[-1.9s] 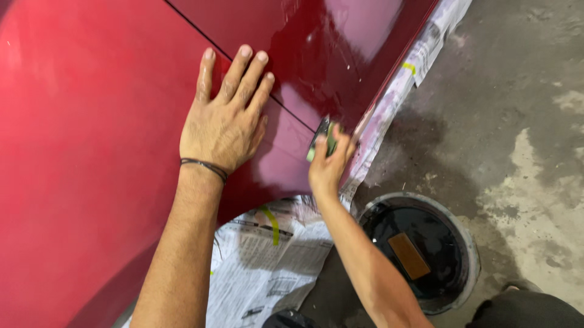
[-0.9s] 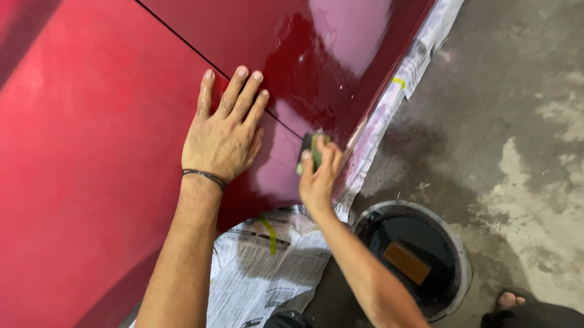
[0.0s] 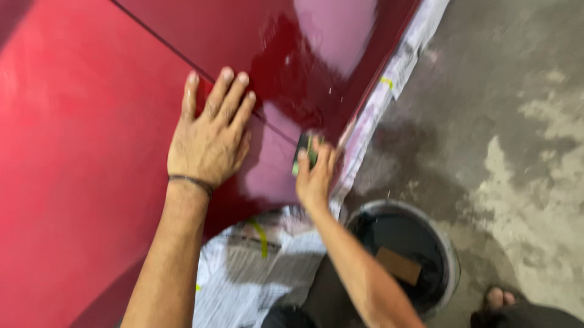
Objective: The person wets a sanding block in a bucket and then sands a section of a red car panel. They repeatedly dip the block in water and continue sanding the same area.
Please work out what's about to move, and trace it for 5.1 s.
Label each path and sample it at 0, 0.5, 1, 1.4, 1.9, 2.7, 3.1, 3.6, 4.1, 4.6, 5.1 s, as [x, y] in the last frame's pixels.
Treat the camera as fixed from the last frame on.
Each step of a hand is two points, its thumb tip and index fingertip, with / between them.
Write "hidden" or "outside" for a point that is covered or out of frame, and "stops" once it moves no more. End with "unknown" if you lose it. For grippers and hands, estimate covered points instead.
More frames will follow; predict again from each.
green sanding block: [308, 154] [311, 138] [318, 139] [308, 157] [316, 150] [325, 145] [435, 150] [371, 160] [305, 155] [315, 149] [317, 149]
black sandpaper sheet: [303, 148] [305, 133] [314, 133] [303, 150] [312, 144] [326, 134] [440, 139] [374, 149] [298, 149] [312, 142] [310, 142]
left hand: [245, 131]/[249, 93] [245, 132]/[250, 93] [245, 129]/[250, 92] [245, 133]/[250, 94] [246, 131]/[250, 92] [251, 132]/[254, 90] [400, 246]/[393, 244] [346, 200]/[344, 198] [247, 151]/[268, 118] stops
right hand: [307, 147]/[319, 137] [305, 138]/[318, 126] [311, 147]/[321, 137] [310, 153]/[318, 147] [310, 149]/[321, 142] [326, 137]/[337, 126] [440, 147]/[449, 133] [373, 154]/[379, 144] [305, 153]/[318, 142] stops

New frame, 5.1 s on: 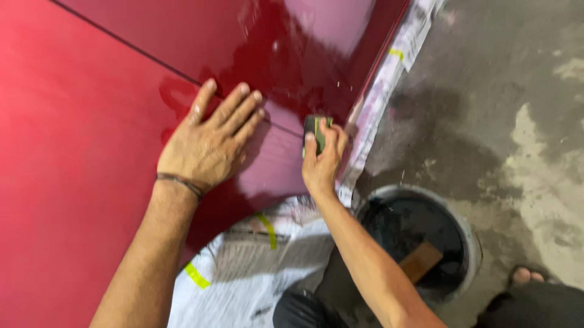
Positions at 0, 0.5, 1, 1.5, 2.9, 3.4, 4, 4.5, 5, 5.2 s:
green sanding block: [318, 136] [313, 142] [321, 126] [307, 151] [319, 161] [320, 159] [321, 166] [320, 166] [316, 172] [323, 173]
black sandpaper sheet: [311, 129] [306, 136] [316, 119] [299, 146] [315, 156] [318, 154] [318, 159] [317, 160] [313, 165] [320, 168]
right hand: [309, 140]/[321, 127] [310, 136]/[320, 125] [311, 135]/[323, 122] [308, 144]/[322, 130] [318, 158]/[328, 147] [312, 161]/[325, 152] [315, 165]/[324, 160] [315, 166]/[329, 157] [319, 165]/[330, 155] [324, 163]/[336, 152]

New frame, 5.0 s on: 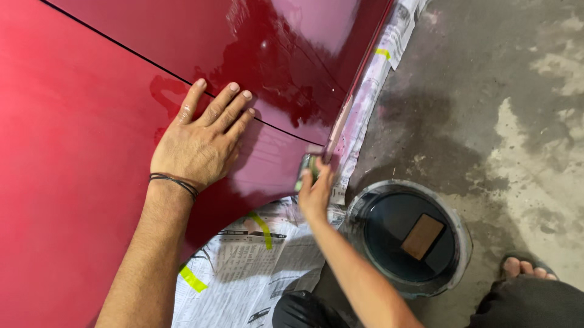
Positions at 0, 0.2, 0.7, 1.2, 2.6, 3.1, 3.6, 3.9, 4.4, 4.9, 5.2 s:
green sanding block: [308, 171] [316, 173] [323, 161] [299, 165] [381, 156] [309, 162] [299, 166] [308, 165] [313, 162] [317, 156] [316, 157]
black sandpaper sheet: [305, 165] [312, 167] [320, 155] [294, 160] [380, 148] [305, 156] [294, 160] [305, 158] [310, 156] [312, 151] [312, 152]
left hand: [236, 149]/[250, 108] [239, 144]/[250, 107] [241, 144]/[252, 105] [240, 145]/[252, 107] [376, 218]/[371, 214] [225, 182]/[241, 149] [230, 183]/[242, 148] stops
right hand: [311, 165]/[322, 155] [316, 163]/[328, 152] [316, 157]/[327, 150] [305, 158]/[316, 150] [390, 148]/[386, 139] [304, 161]/[319, 149] [304, 164]/[314, 153] [309, 162]/[320, 152] stops

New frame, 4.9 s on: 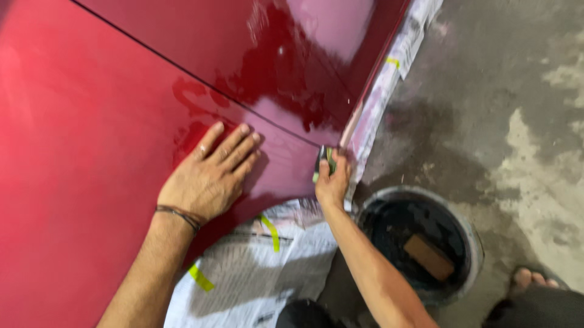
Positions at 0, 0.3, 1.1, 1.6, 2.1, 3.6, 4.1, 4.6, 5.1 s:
green sanding block: [326, 162] [325, 163] [320, 176] [327, 164] [303, 176] [328, 164] [320, 169] [315, 170] [323, 164]
black sandpaper sheet: [321, 157] [321, 158] [316, 170] [325, 158] [295, 173] [324, 158] [314, 163] [312, 163] [319, 159]

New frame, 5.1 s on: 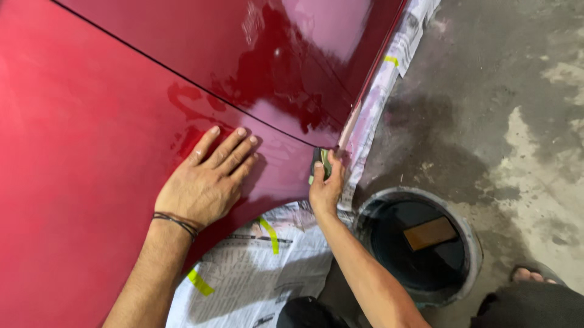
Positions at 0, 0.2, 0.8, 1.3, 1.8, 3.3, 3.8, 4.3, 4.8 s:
black sandpaper sheet: [317, 159] [314, 165] [314, 164] [307, 171] [326, 158] [314, 160] stops
right hand: [314, 169]/[325, 156] [315, 171]/[324, 159] [317, 173]/[325, 158] [315, 171]/[323, 158] [320, 165]/[328, 160] [321, 156]/[332, 148] [319, 162]/[331, 155] stops

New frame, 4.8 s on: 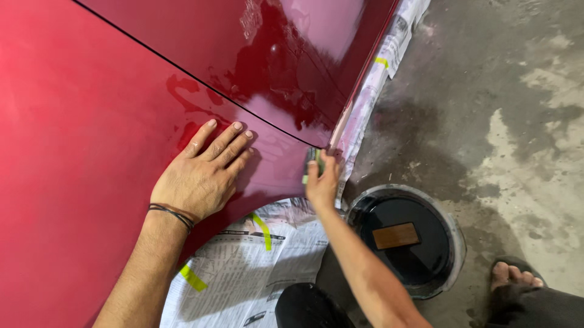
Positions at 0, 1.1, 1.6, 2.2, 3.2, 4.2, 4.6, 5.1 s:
green sanding block: [314, 165] [411, 196] [408, 205] [407, 212] [396, 192] [365, 193] [364, 192] [389, 200]
black sandpaper sheet: [310, 159] [394, 192] [399, 199] [398, 206] [378, 194] [351, 195] [351, 200] [376, 208]
left hand: [234, 180]/[249, 148] [372, 205]/[364, 195] [381, 202]/[374, 194] [382, 201]/[376, 195] [385, 204]/[375, 183] [349, 202]/[351, 180] [339, 203]/[352, 183] [369, 209]/[374, 211]
right hand: [313, 159]/[319, 151] [411, 184]/[401, 186] [424, 174]/[402, 185] [417, 186]/[407, 198] [406, 181]/[393, 183] [363, 205]/[372, 182] [367, 206]/[370, 187] [385, 200]/[388, 192]

